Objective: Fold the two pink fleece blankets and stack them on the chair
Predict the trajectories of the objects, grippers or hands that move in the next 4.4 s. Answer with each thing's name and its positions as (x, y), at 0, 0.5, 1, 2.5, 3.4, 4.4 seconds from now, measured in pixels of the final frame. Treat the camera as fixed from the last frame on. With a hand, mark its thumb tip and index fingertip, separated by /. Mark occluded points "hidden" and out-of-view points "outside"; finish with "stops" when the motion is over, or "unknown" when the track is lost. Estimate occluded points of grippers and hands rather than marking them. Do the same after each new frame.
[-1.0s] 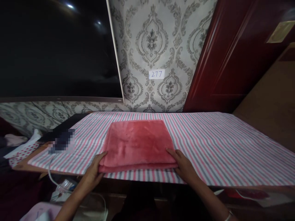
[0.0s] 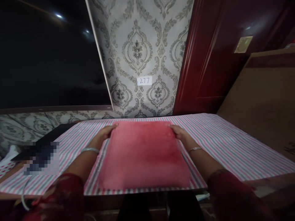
pink fleece blanket: (144, 153) (144, 153) (144, 153) (144, 153) (142, 154) (149, 149)
right hand: (165, 122)/(164, 126) (152, 128)/(152, 127) (152, 132)/(153, 130) (154, 149)/(154, 140) (167, 140)/(165, 137) (173, 159)/(172, 168)

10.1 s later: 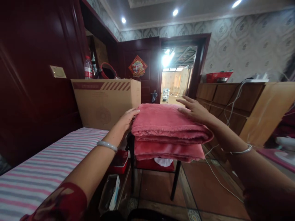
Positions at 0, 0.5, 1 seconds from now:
left hand: (141, 112)/(139, 108) (97, 160)/(99, 154) outside
right hand: (177, 111)/(175, 103) (146, 137)/(139, 125) outside

